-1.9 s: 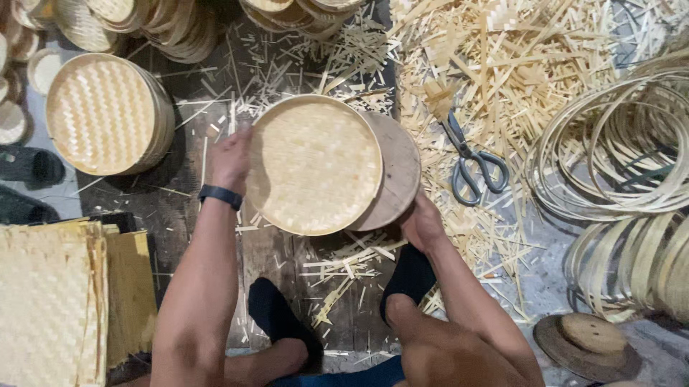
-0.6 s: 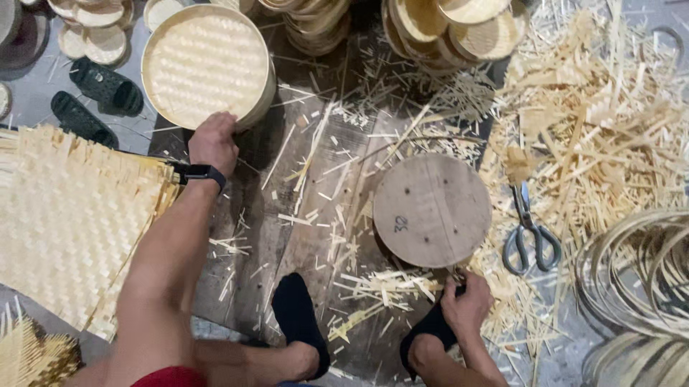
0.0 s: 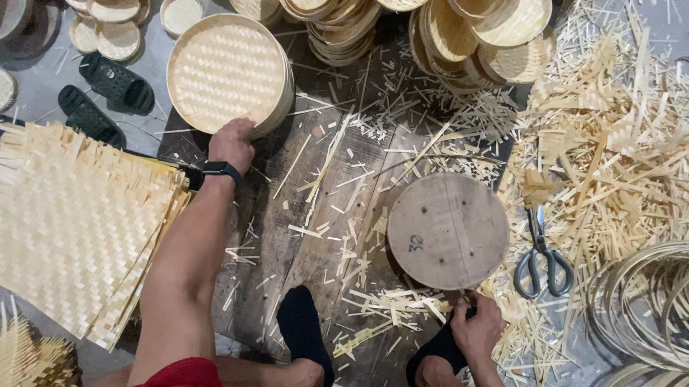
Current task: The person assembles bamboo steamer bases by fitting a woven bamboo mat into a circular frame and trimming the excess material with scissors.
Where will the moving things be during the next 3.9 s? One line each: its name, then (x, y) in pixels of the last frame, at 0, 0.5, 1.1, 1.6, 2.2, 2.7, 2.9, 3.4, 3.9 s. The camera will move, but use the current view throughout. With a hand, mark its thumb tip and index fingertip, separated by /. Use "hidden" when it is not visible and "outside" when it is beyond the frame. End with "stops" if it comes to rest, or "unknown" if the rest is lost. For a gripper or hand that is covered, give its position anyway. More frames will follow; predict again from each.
woven bamboo mat: (81, 224) (81, 224) (81, 224) (88, 211) (86, 214) (92, 218) (98, 208) (65, 133) (440, 233)
left hand: (243, 140)/(252, 122) (209, 169)/(201, 131) (157, 264)/(96, 242) (171, 251)/(148, 241) (144, 248)/(141, 249) (154, 273)/(130, 255) (171, 271)/(145, 248) (28, 257)/(40, 240) (405, 300)/(421, 276)
right hand: (461, 301)/(471, 295) (467, 296)/(477, 291) (419, 289)/(412, 291) (422, 286)/(417, 287) (424, 287)/(418, 288) (424, 286)/(418, 286) (426, 291)/(421, 291) (456, 284)/(446, 284) (487, 269)/(486, 268)

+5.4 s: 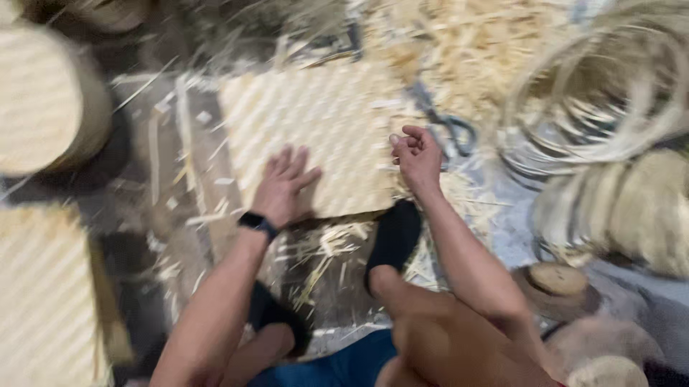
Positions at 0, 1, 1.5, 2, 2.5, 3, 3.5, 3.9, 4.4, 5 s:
thin bamboo hoop: hidden outside (485, 147) (396, 142) (358, 145) (336, 164) (333, 169) (325, 159) (315, 161) (316, 154)
left hand: (314, 213)/(320, 170) (332, 186)/(328, 152) (448, 157)/(457, 128) (303, 156)/(313, 148) (251, 148)/(271, 139) (231, 148)/(251, 160) (216, 154)/(234, 180) (250, 162)/(244, 158) (256, 170)/(248, 163) (257, 165)/(252, 159)
right hand: (395, 141)/(403, 132) (632, 153)/(635, 153) (532, 158)/(533, 142) (507, 108)/(498, 96) (461, 125)/(434, 128) (437, 133)/(423, 159) (449, 146)/(431, 170) (397, 145)/(403, 136) (377, 152)/(383, 142) (375, 144)/(381, 137)

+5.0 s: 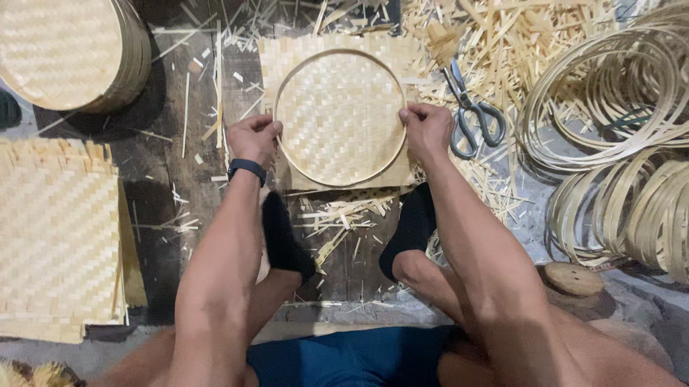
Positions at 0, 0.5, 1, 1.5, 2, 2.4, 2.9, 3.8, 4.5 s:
left hand: (279, 124)/(274, 118) (279, 129)/(273, 125) (280, 128)/(271, 120) (333, 55)/(334, 53) (334, 44)/(330, 54) (333, 45)/(326, 61) (298, 63)/(294, 82) (248, 108)/(248, 111) (246, 119)/(263, 119)
right hand: (403, 111)/(409, 105) (402, 119)/(408, 112) (383, 126)/(400, 110) (315, 180)/(313, 145) (355, 47)/(353, 43) (373, 51)/(372, 77) (374, 55)/(376, 81) (495, 76)/(508, 103) (396, 116)/(396, 123)

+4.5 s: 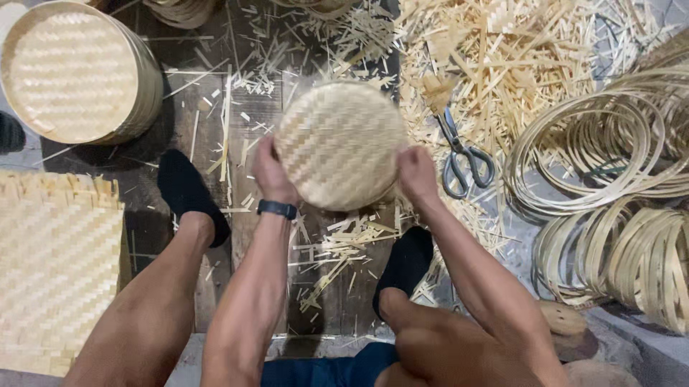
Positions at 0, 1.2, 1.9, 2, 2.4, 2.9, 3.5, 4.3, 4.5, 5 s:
round wooden mold marked 30: hidden (350, 172) (364, 171) (363, 168) stops
woven bamboo mat: (339, 145) (350, 170) (363, 170) (363, 167) stops
thin bamboo hoop: (339, 147) (350, 173) (363, 172) (362, 169) stops
gray-handled scissors: (459, 151) (459, 151) (466, 150) (464, 151) (457, 197) (428, 176) (416, 156) (436, 155) (419, 146) (417, 144)
left hand: (264, 142)/(280, 143) (334, 189)/(316, 150) (372, 175)/(352, 141) (396, 172)/(364, 139) (396, 171)/(372, 135) (397, 176)/(372, 135) (391, 183)/(378, 136) (378, 192)/(389, 154) (376, 191)/(391, 154) (373, 201)/(393, 170)
right hand: (402, 145)/(402, 152) (365, 168)/(361, 134) (461, 157)/(478, 145) (462, 175)/(491, 160) (453, 201)/(467, 203) (437, 187)/(451, 180) (425, 165)/(446, 154) (445, 167)/(468, 153) (427, 156)/(452, 145) (423, 155)/(449, 146)

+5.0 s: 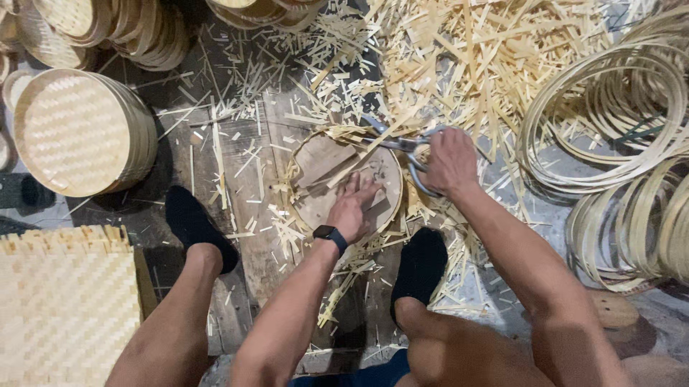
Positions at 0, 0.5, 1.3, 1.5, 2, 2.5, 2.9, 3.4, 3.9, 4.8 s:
gray-handled scissors: (410, 146) (400, 145) (410, 157) (396, 149) (397, 148) (402, 150) (402, 154) (419, 175) (406, 161) (398, 153)
left hand: (365, 220)/(380, 184) (358, 224)/(379, 202) (371, 179)/(324, 171) (377, 178)/(328, 168) (381, 193)/(339, 163) (377, 210)/(347, 166) (377, 215)/(352, 168) (376, 203)/(356, 169) (376, 212)/(363, 172) (367, 222)/(379, 188)
right hand: (413, 161)/(440, 148) (416, 158)/(433, 139) (425, 169)/(440, 148) (411, 158)/(426, 145) (427, 161)/(433, 151) (409, 164)/(435, 154) (419, 163)/(435, 152) (422, 186)/(443, 172) (412, 178)/(437, 157) (418, 155)/(429, 139)

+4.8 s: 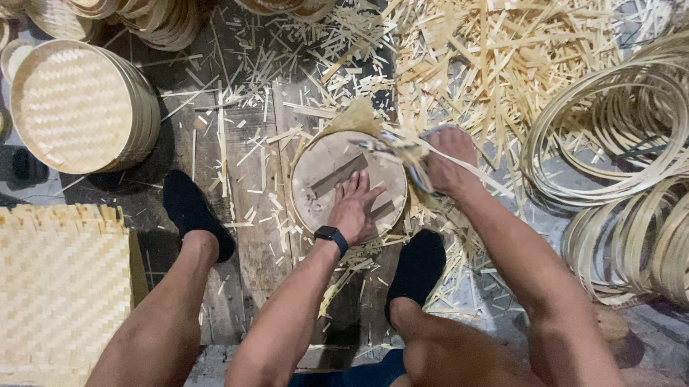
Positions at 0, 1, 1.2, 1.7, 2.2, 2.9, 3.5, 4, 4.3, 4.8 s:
round wooden mold marked 30: (349, 187) (348, 188) (345, 190) (344, 189) (345, 189) (348, 195) (343, 200) (343, 201) (342, 201) (352, 191)
thin bamboo hoop: (349, 187) (348, 188) (345, 190) (344, 189) (345, 189) (348, 195) (343, 200) (343, 201) (342, 201) (352, 191)
gray-handled scissors: (404, 154) (397, 144) (416, 154) (415, 154) (412, 152) (482, 141) stops
left hand: (368, 221)/(383, 187) (355, 228)/(371, 222) (374, 219)/(357, 201) (384, 200)/(342, 162) (382, 213)/(352, 162) (356, 157)/(350, 141) (379, 151)/(365, 145) (365, 137)/(361, 135) (296, 177)/(290, 176) (294, 193)/(300, 193)
right hand: (424, 157)/(436, 142) (418, 158)/(423, 135) (432, 170)/(441, 159) (439, 163)/(440, 151) (428, 164)/(432, 150) (455, 169)/(470, 166) (398, 189)/(400, 188) (397, 190)/(403, 188) (395, 205)/(400, 203) (402, 210)/(403, 216)

